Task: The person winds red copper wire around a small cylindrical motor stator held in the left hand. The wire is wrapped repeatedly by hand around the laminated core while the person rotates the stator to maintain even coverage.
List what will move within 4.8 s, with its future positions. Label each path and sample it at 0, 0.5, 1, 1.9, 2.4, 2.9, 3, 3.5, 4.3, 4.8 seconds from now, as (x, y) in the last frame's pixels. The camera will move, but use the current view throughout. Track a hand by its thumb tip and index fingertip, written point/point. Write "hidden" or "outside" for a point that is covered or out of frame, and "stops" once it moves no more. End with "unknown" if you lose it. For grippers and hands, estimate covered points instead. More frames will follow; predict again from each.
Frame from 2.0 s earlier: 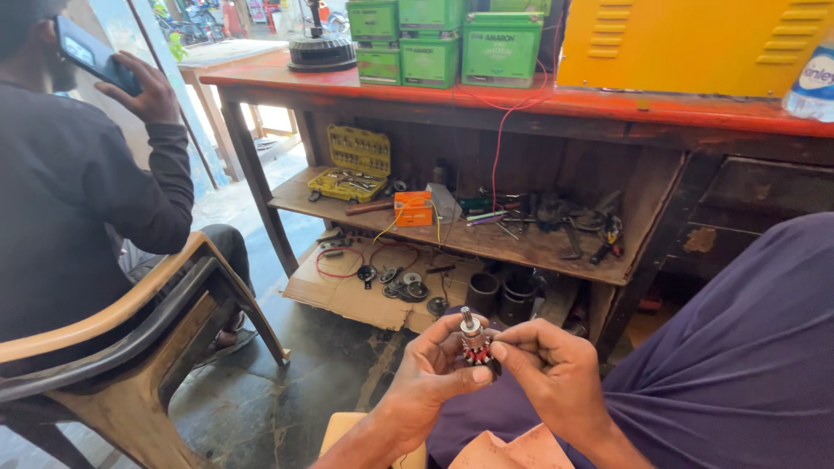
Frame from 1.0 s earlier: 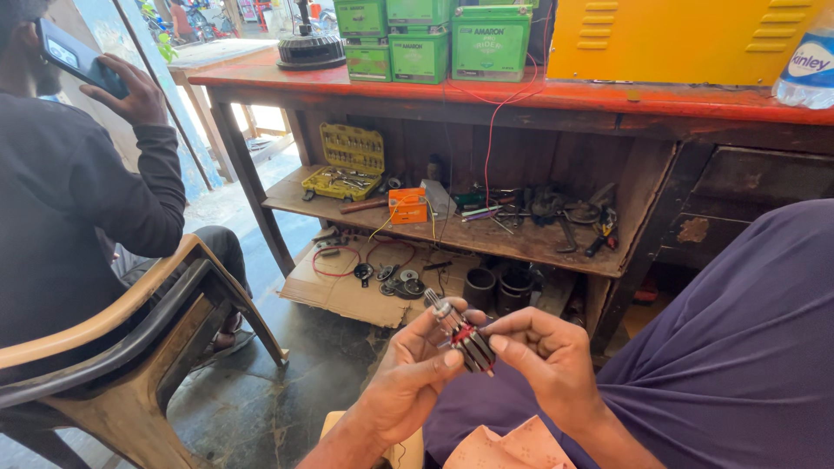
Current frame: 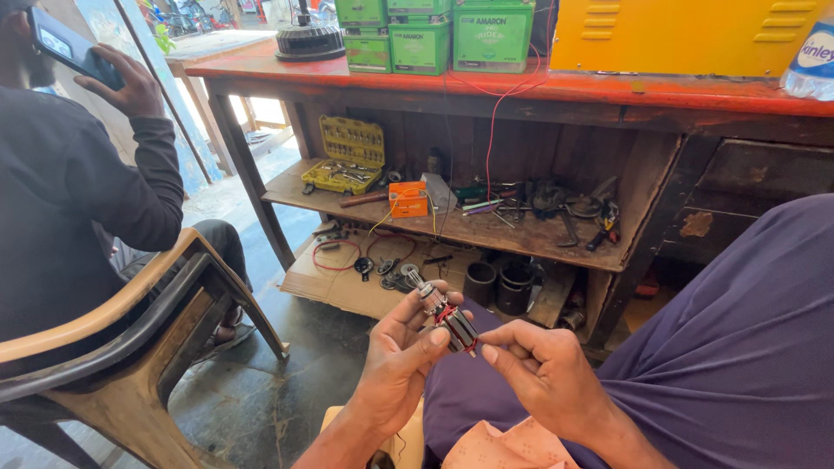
small cylindrical motor stator: (448, 319) (447, 320) (445, 329) (469, 355) (471, 352) (473, 343) (473, 341) (474, 339) (454, 330) (446, 324)
thin red copper wire: (480, 343) (474, 351) (467, 364) (479, 344) (481, 340) (486, 334) (486, 332) (499, 325) (485, 346) (475, 361)
left hand: (443, 332)/(441, 286) (439, 322)/(440, 291) (445, 317)/(446, 310) (472, 338)/(473, 336) (490, 376)/(475, 330) (484, 371)/(477, 317) (482, 369)/(478, 317) (468, 362)/(472, 311) (442, 322)/(448, 296) (433, 310)/(441, 296)
right hand: (490, 354)/(483, 346) (482, 361)/(481, 353) (475, 374)/(475, 365) (485, 354)/(484, 341) (488, 351)/(489, 338) (491, 344)/(491, 333) (491, 340)/(489, 330) (511, 331)/(499, 325) (496, 354)/(485, 346) (484, 369)/(479, 361)

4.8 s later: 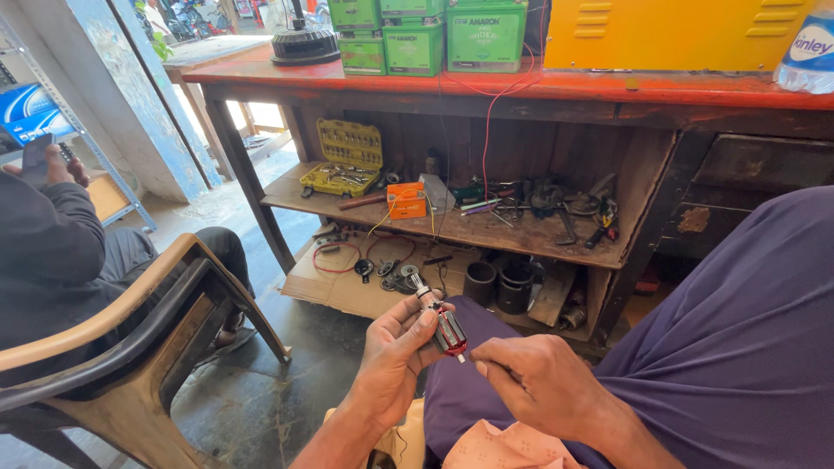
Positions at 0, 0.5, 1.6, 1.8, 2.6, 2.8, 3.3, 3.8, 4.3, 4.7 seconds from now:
small cylindrical motor stator: (443, 323) (444, 329) (463, 356) (463, 347) (469, 338) (468, 337) (469, 337) (452, 326) stops
thin red copper wire: (473, 360) (466, 371) (474, 345) (477, 339) (486, 328) (487, 326) (490, 323) (479, 327) (471, 344) (487, 320)
left hand: (430, 310)/(438, 296) (437, 313)/(442, 308) (466, 329)/(466, 334) (479, 342)/(467, 325) (475, 358)/(478, 314) (475, 358)/(476, 311) (470, 355)/(474, 309) (434, 321)/(449, 288) (428, 315)/(442, 288) (428, 317)/(453, 290)
right hand: (482, 368)/(477, 360) (475, 384)/(472, 373) (479, 353)/(481, 340) (483, 348)/(485, 335) (492, 334)/(495, 323) (493, 333)/(496, 324) (495, 334)/(496, 325) (486, 337)/(478, 324) (481, 355)/(478, 338) (501, 338)/(488, 320)

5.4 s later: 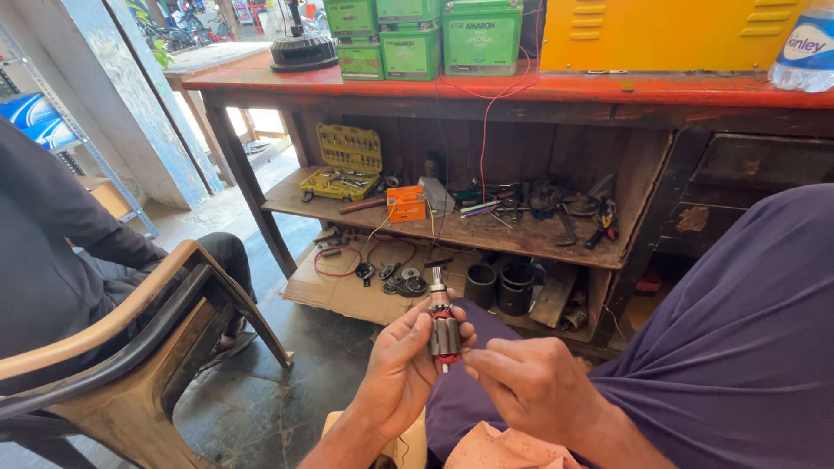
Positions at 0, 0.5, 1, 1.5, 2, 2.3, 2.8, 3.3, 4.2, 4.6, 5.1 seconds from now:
small cylindrical motor stator: (443, 327) (426, 335) (429, 339) (419, 329) (428, 333) (431, 331) (436, 331) (444, 338) (460, 344) stops
thin red copper wire: (464, 361) (447, 366) (450, 372) (447, 353) (451, 357) (454, 360) (457, 373) (458, 360) (475, 341) (478, 338) (483, 331)
left hand: (421, 315)/(448, 297) (405, 310)/(436, 299) (412, 319)/(440, 307) (400, 313)/(422, 296) (412, 326)/(428, 297) (419, 324)/(432, 297) (447, 327)/(443, 300) (452, 329)/(459, 311) (498, 387)/(475, 306) (493, 377)/(481, 307) (467, 358)/(468, 303)
right hand: (474, 377)/(471, 361) (461, 386)/(455, 366) (476, 391)/(463, 377) (456, 377)/(452, 347) (471, 375)/(455, 354) (468, 375)/(456, 360) (466, 383)/(461, 373) (469, 375)/(467, 359) (481, 351)/(484, 336) (484, 348)/(487, 335) (491, 340)/(489, 331)

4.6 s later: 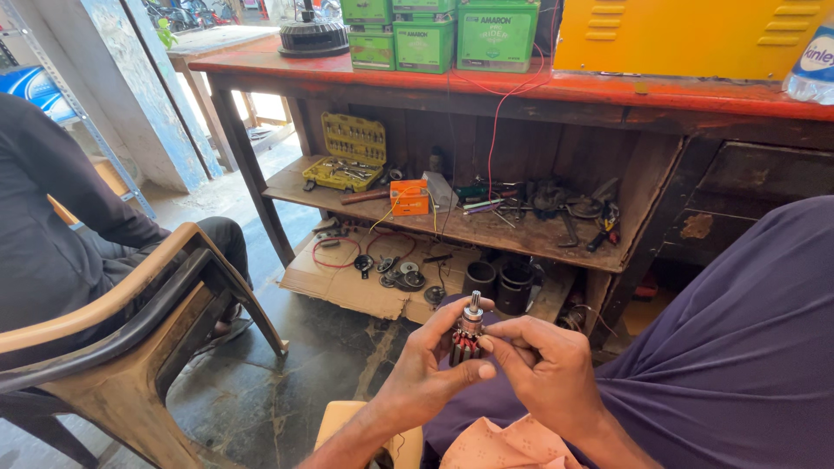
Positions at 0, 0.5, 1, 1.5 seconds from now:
left hand: (497, 373)/(487, 302) (472, 353)/(474, 298) (464, 336)/(485, 312) (440, 316)/(471, 304)

